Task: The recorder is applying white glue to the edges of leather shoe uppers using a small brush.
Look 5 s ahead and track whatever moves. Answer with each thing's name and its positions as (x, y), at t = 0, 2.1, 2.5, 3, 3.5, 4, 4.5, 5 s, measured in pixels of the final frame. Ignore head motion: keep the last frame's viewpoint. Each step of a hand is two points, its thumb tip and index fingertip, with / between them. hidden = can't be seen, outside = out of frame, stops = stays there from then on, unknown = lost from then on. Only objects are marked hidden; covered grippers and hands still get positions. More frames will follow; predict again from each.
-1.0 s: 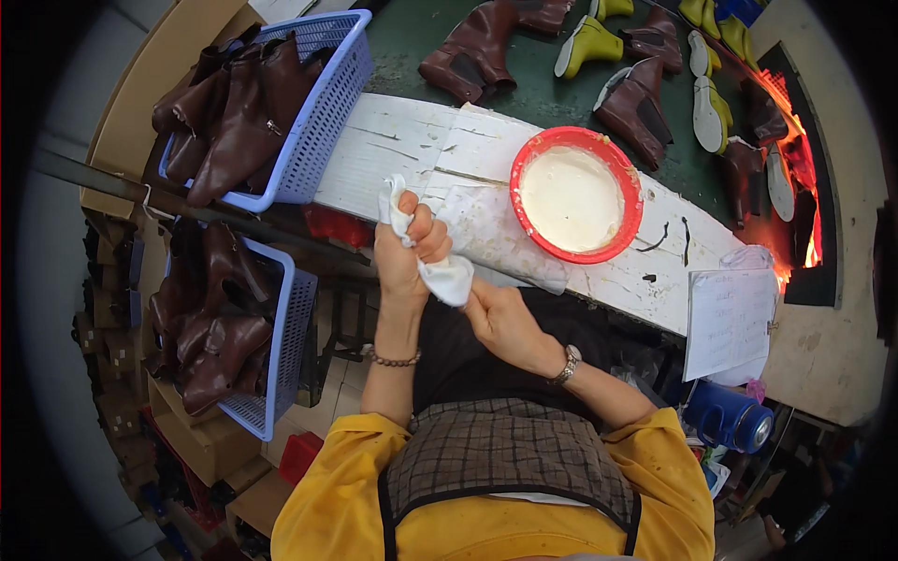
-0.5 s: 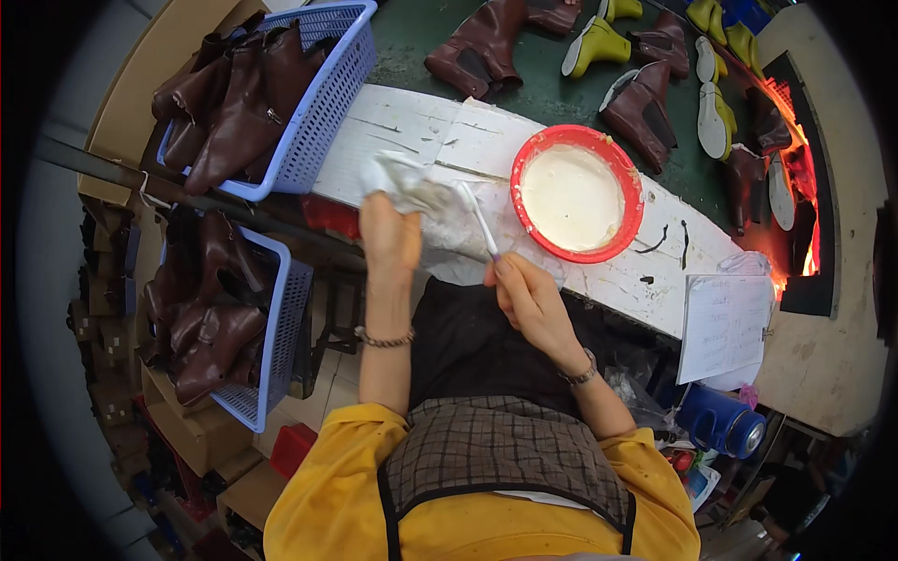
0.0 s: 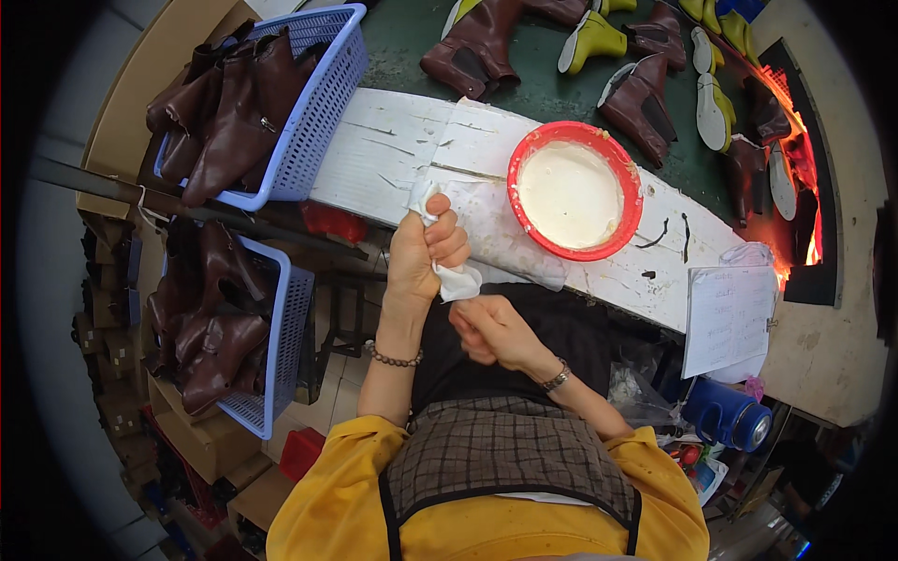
white cloth rag: (448, 261) (461, 149) stops
small white glue brush: (456, 300) (651, 247) (648, 219) (647, 203) (607, 202) (620, 199) (581, 203) (560, 195)
brown leather shoe upper: (232, 137) (232, 137) (235, 108) (320, 159) (389, 172) (436, 259) (459, 233) (446, 269)
left hand: (428, 195)/(430, 207) (311, 118)/(312, 126) (215, 80)/(229, 116) (274, 188)/(262, 142) (426, 164)/(386, 103) (452, 226)/(461, 198) (467, 198)/(470, 180) (465, 245)/(481, 214)
right hand: (460, 298)/(468, 322) (656, 260)/(638, 259) (646, 251)/(636, 252) (662, 234)/(662, 222) (625, 214)/(628, 208) (641, 217)/(642, 200) (602, 222)/(607, 203) (592, 207)/(589, 192)

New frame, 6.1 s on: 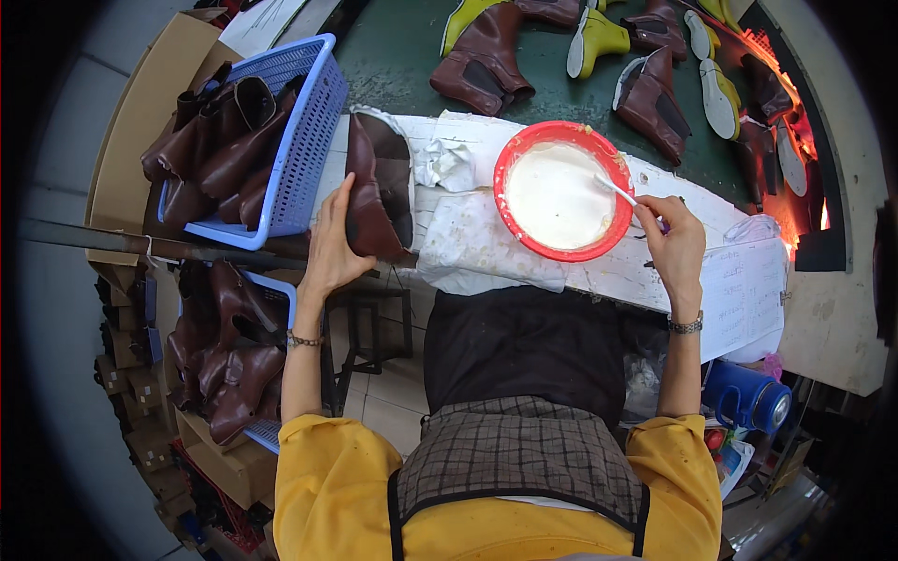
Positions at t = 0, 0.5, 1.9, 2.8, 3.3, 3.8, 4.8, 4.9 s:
small white glue brush: (616, 189) (541, 197) (523, 253) (535, 205) (580, 232) (500, 188) (669, 187) (666, 189)
brown leather shoe upper: (379, 189) (447, 187) (438, 154) (462, 269) (439, 243) (512, 292) outside outside
left hand: (376, 256)/(349, 178) (424, 272)/(410, 215) (432, 220)/(392, 147) (374, 299)/(426, 235) (353, 296)/(423, 249) (401, 298)/(479, 268) (423, 22)/outside (417, 25)/outside
right hand: (641, 210)/(643, 203) (576, 214)/(575, 202) (564, 262)/(565, 246) (585, 209)/(584, 194) (611, 241)/(613, 227) (550, 180)/(541, 163) (667, 211)/(661, 207) (662, 213)/(656, 210)

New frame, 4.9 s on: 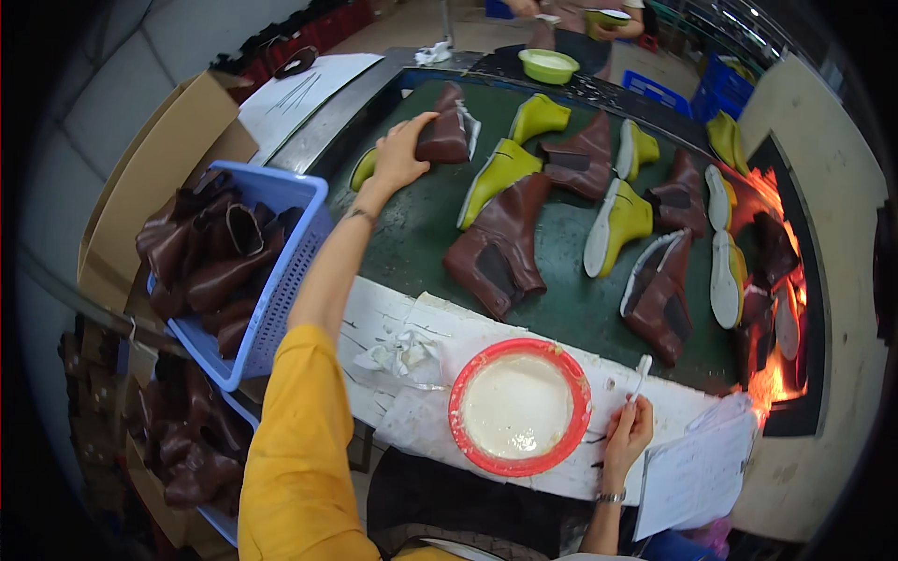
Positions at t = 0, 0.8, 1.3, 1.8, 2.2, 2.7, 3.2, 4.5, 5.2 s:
small white glue brush: (638, 379) (642, 356) (642, 360) (642, 354) (563, 376) (518, 382) (585, 361) (524, 424) (631, 354)
brown leather shoe upper: (446, 130) (440, 171) stops
brown leather shoe upper: (210, 414) (209, 401) (154, 415) (336, 369) (472, 482) (457, 501) (443, 490) (415, 471) (380, 392)
left hand: (425, 164)/(435, 116) (201, 402)/(176, 379) (152, 460)/(118, 432) (287, 368)/(291, 333) (428, 479)/(456, 462) (449, 516)/(484, 480) (440, 489)/(446, 466) (436, 466)/(454, 427) (376, 355)/(369, 314)
right hand: (628, 404)/(624, 398) (633, 386)/(631, 378) (631, 386)/(628, 378) (635, 381)/(628, 371) (529, 429)/(533, 391) (488, 427)/(494, 413) (549, 403)/(555, 389) (562, 435)/(567, 424) (639, 384)/(627, 381)

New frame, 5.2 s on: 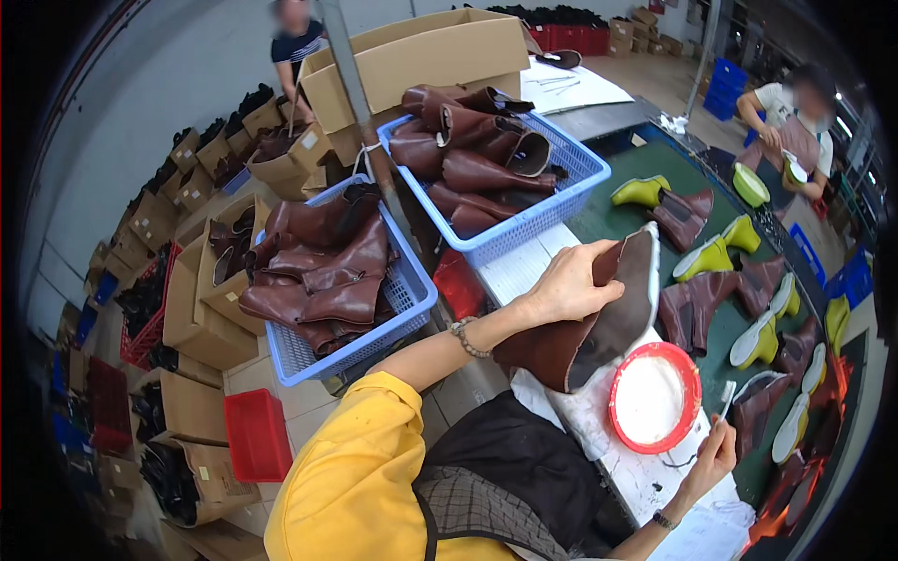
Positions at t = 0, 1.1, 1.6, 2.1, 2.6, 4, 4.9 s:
small white glue brush: (725, 401) (692, 431) (692, 428) (694, 428) (763, 437) (711, 413) (684, 422)
brown leather shoe upper: (596, 320) (569, 276) (566, 276) (559, 267) (559, 263) (559, 263) (567, 251)
left hand: (620, 290)/(620, 266) (588, 243)/(569, 217) (585, 243)/(567, 217) (597, 236)/(569, 201) (529, 202)/(549, 181) (593, 522)/(674, 449) (521, 309)/(543, 251)
right hand: (721, 425)/(711, 423) (702, 431)/(688, 441) (701, 431)/(688, 438) (706, 428)/(695, 434) (742, 451)/(743, 437) (686, 389)/(667, 380) (684, 443)/(686, 443)

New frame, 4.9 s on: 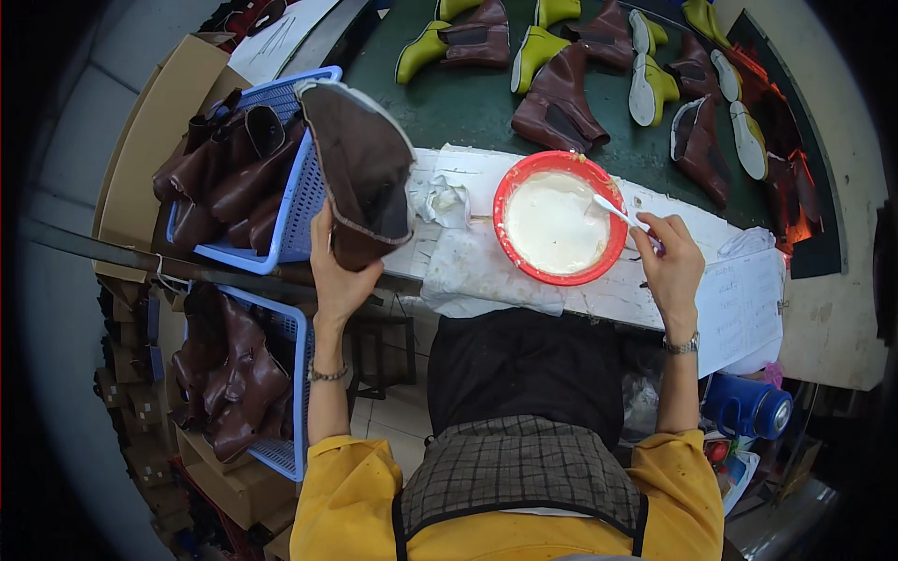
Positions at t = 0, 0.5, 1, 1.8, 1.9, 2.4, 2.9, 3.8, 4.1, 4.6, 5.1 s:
small white glue brush: (617, 213) (575, 168) (598, 163) (559, 236) (556, 240) (556, 232) (597, 227) (561, 189) (583, 210) (591, 190) (570, 197)
brown leather shoe upper: (359, 171) (452, 211) (453, 202) (496, 158) (495, 150) (479, 154) (406, 145) (444, 285) (429, 268) (452, 265) (490, 298)
left hand: (370, 256)/(335, 196) (420, 351)/(402, 277) (420, 340)/(398, 282) (477, 225)/(472, 171) (482, 217)/(481, 165) (469, 215)/(468, 171) (371, 251)/(311, 161) (302, 307)/(334, 268) (303, 308)/(336, 266) (330, 300)/(366, 247) (352, 304)/(407, 254)
right hand: (635, 234)/(638, 231) (611, 188)/(611, 170) (627, 184)/(626, 165) (595, 246)/(597, 226) (592, 255)/(594, 237) (597, 241)/(599, 221) (621, 226)/(624, 223) (597, 201)/(598, 188) (612, 224)/(611, 212) (624, 209)/(626, 201) (607, 209)/(607, 196)

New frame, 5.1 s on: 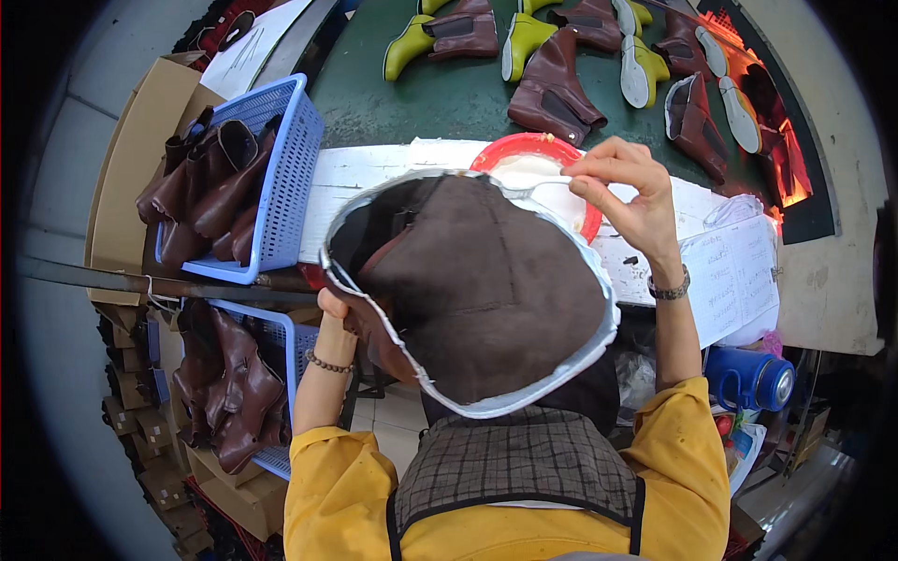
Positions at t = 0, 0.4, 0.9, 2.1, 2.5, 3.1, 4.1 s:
small white glue brush: (535, 181) (498, 180) (509, 177) (627, 158) (626, 161) (634, 153) (589, 190)
brown leather shoe upper: (467, 290) (492, 306) (483, 270) (426, 88) stops
brown leather shoe upper: (220, 156) (220, 156) (220, 156) (211, 165) (193, 140) (149, 121) (365, 210)
left hand: (333, 307)/(383, 253) (358, 312)/(424, 261) (352, 299)/(425, 240) (222, 148)/(224, 128) (143, 141)/(133, 145) (75, 120)/(72, 124) (358, 185)/(362, 153)
right hand: (575, 189)/(573, 175) (538, 173)/(534, 158) (540, 174)/(534, 159) (626, 184)/(625, 182) (626, 182)/(624, 181) (636, 180)/(630, 178) (614, 206)/(617, 200)

